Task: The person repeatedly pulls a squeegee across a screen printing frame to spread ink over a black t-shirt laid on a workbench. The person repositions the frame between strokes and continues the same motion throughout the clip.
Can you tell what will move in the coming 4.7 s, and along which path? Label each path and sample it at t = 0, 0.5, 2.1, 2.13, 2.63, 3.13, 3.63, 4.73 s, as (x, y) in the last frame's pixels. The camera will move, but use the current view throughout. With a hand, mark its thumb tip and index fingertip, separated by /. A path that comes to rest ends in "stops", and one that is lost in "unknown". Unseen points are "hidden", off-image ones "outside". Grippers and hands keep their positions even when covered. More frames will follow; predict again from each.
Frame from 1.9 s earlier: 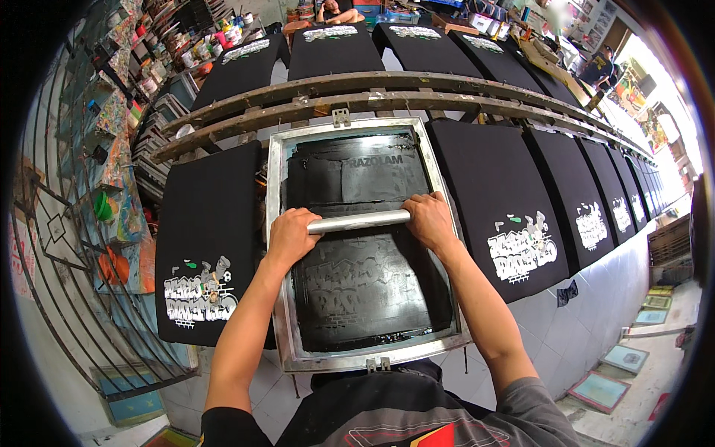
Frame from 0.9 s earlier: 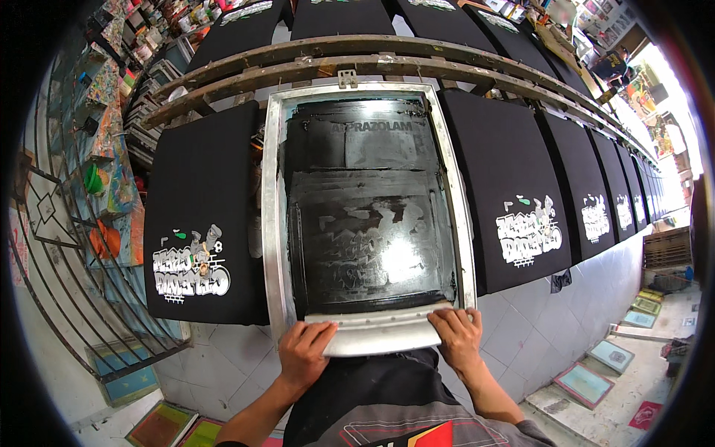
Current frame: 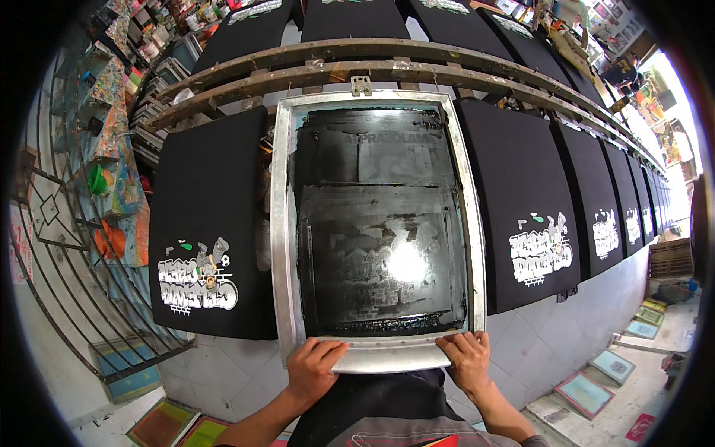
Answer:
aluminium-handled squeegee: (389, 354) (387, 337) (383, 242) (383, 232) (386, 341) (387, 341) (377, 205) (386, 344)
left hand: (333, 363)/(347, 346) (330, 343)/(343, 329) (327, 254)/(338, 243) (326, 245)/(334, 232) (325, 345)/(340, 332) (331, 348)/(346, 335) (321, 225)/(321, 210) (282, 330)/(285, 345)
right hand: (444, 353)/(439, 341) (440, 330)/(439, 321) (441, 236)/(435, 232) (440, 230)/(435, 221) (443, 336)/(437, 322) (438, 335)/(435, 326) (438, 213)/(431, 195) (476, 307)/(486, 299)

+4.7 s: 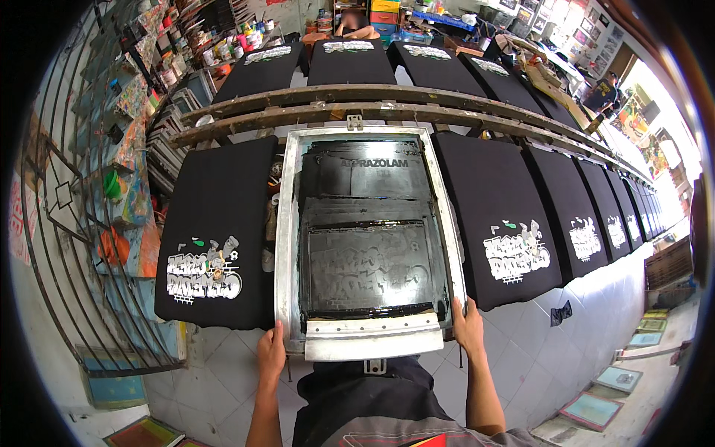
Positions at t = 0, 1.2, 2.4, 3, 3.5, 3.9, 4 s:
aluminium-handled squeegee: (374, 337) (525, 368) (517, 312) (521, 310) (522, 307) (525, 303) (532, 300)
aluminium screen printing frame: (366, 228) (551, 275) (494, 220) stops
left hand: (279, 322)/(280, 342) (490, 319)/(477, 320) (451, 292)/(440, 302) (459, 290)/(446, 296) (450, 292)/(438, 293) (505, 302)/(496, 294) (517, 303)/(510, 291)
right hand: (457, 300)/(467, 298) (590, 349)/(576, 357) (564, 260)/(555, 270) (565, 262)/(558, 270) (558, 278)/(566, 261) (551, 312)/(548, 297) (552, 309)/(550, 294)

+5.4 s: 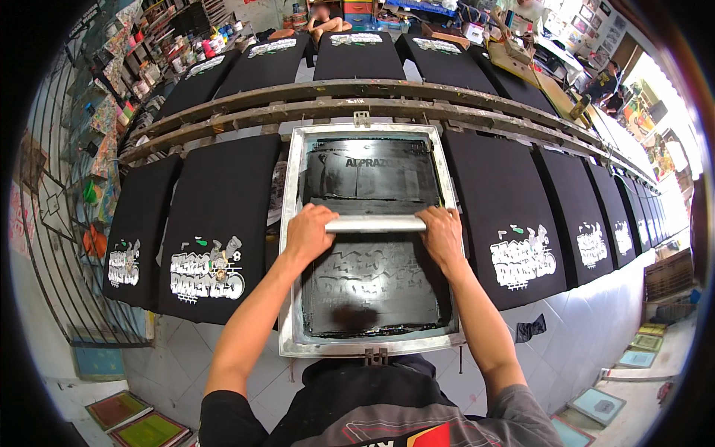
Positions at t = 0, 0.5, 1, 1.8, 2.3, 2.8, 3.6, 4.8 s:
aluminium-handled squeegee: (375, 223) (378, 309) (380, 346) (376, 256) (378, 341) (372, 218) (375, 343) (375, 291)
left hand: (328, 233)/(335, 219) (326, 320)/(337, 300) (329, 354)/(341, 338) (323, 264)/(330, 253) (330, 351)/(339, 335) (325, 232)/(330, 221) (323, 358)/(339, 338) (319, 302)/(332, 282)
right hand: (423, 231)/(418, 216) (432, 310)/(424, 297) (435, 346)/(428, 333) (432, 264)/(427, 250) (427, 340)/(422, 328) (425, 229)/(421, 217) (428, 347)/(421, 334) (433, 299)/(425, 279)

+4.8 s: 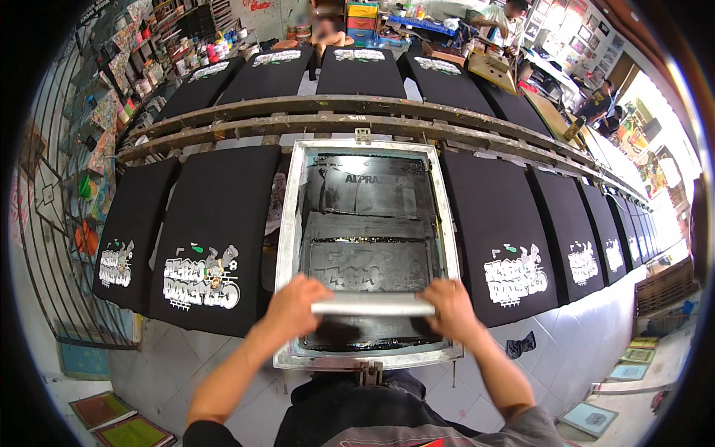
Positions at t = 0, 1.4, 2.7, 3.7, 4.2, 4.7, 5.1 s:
aluminium-handled squeegee: (372, 305) (377, 357) (514, 349) (518, 329) (511, 332) (523, 324) (532, 315)
aluminium screen printing frame: (368, 241) (372, 244) (506, 256) (504, 242) stops
left hand: (316, 314)/(330, 295) (281, 317)/(284, 335) (456, 326)/(443, 334) (457, 312)/(446, 323) (447, 313)/(433, 319) (474, 329)/(464, 325) (520, 327)/(518, 308)
right hand: (428, 315)/(421, 295) (472, 305)/(461, 314) (570, 305)/(558, 315) (564, 285)/(556, 289) (556, 290)/(555, 287) (544, 337)/(544, 320) (552, 318)/(550, 308)

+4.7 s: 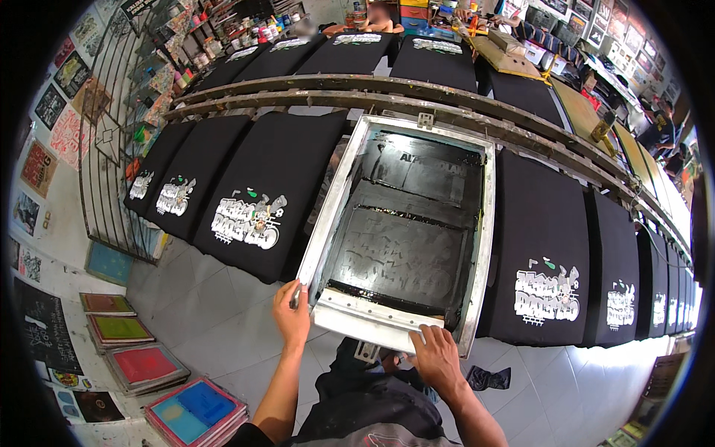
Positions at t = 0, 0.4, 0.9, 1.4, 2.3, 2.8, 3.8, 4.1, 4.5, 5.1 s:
aluminium-handled squeegee: (377, 321) (381, 311) (384, 316) (400, 259) (382, 323) (380, 327) (377, 341) (386, 310) (411, 211) (379, 323)
left hand: (304, 288)/(299, 281) (354, 316)/(353, 289) (341, 316)/(350, 296) (350, 254)/(364, 240) (335, 312)/(349, 302) (334, 314)/(348, 305) (324, 338)/(344, 321) (338, 302)/(354, 292) (365, 212)/(370, 206) (327, 326)/(350, 302)
right hand: (409, 357)/(415, 334) (424, 336)/(422, 320) (434, 329)/(433, 316) (451, 279)/(448, 263) (430, 340)/(432, 326) (427, 344)/(427, 330) (428, 354)/(426, 339) (434, 330)/(433, 314) (457, 233)/(455, 221) (425, 348)/(416, 324)

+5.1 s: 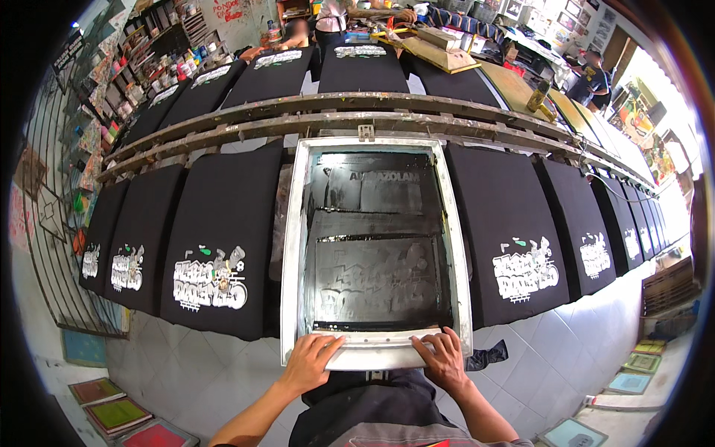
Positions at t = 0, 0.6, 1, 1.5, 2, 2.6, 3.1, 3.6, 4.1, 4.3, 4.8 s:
aluminium-handled squeegee: (377, 349) (377, 348) (373, 346) (442, 366) (490, 358) (516, 329) (527, 323) (523, 326) (526, 321) (538, 318) (537, 303)
aluminium screen printing frame: (374, 239) (369, 239) (375, 240) (447, 248) (489, 253) (514, 235) (517, 232) (515, 234) (524, 237) stops
left hand: (326, 367)/(342, 338) (284, 331)/(291, 345) (278, 300)/(283, 311) (339, 327)/(334, 331) (396, 339)/(388, 345) (447, 308)/(435, 311) (470, 303)/(459, 302) (465, 303)/(454, 303) (482, 305)/(471, 302) (525, 316)/(515, 303) (507, 320)/(512, 302)
right hand: (428, 357)/(413, 338) (467, 314)/(474, 310) (472, 289)/(470, 292) (526, 310)/(522, 309) (553, 296)/(547, 299) (567, 278)/(562, 284) (575, 276)/(569, 279) (570, 279)/(564, 282) (554, 332)/(554, 314) (560, 323)/(557, 309) (565, 304)/(564, 292)

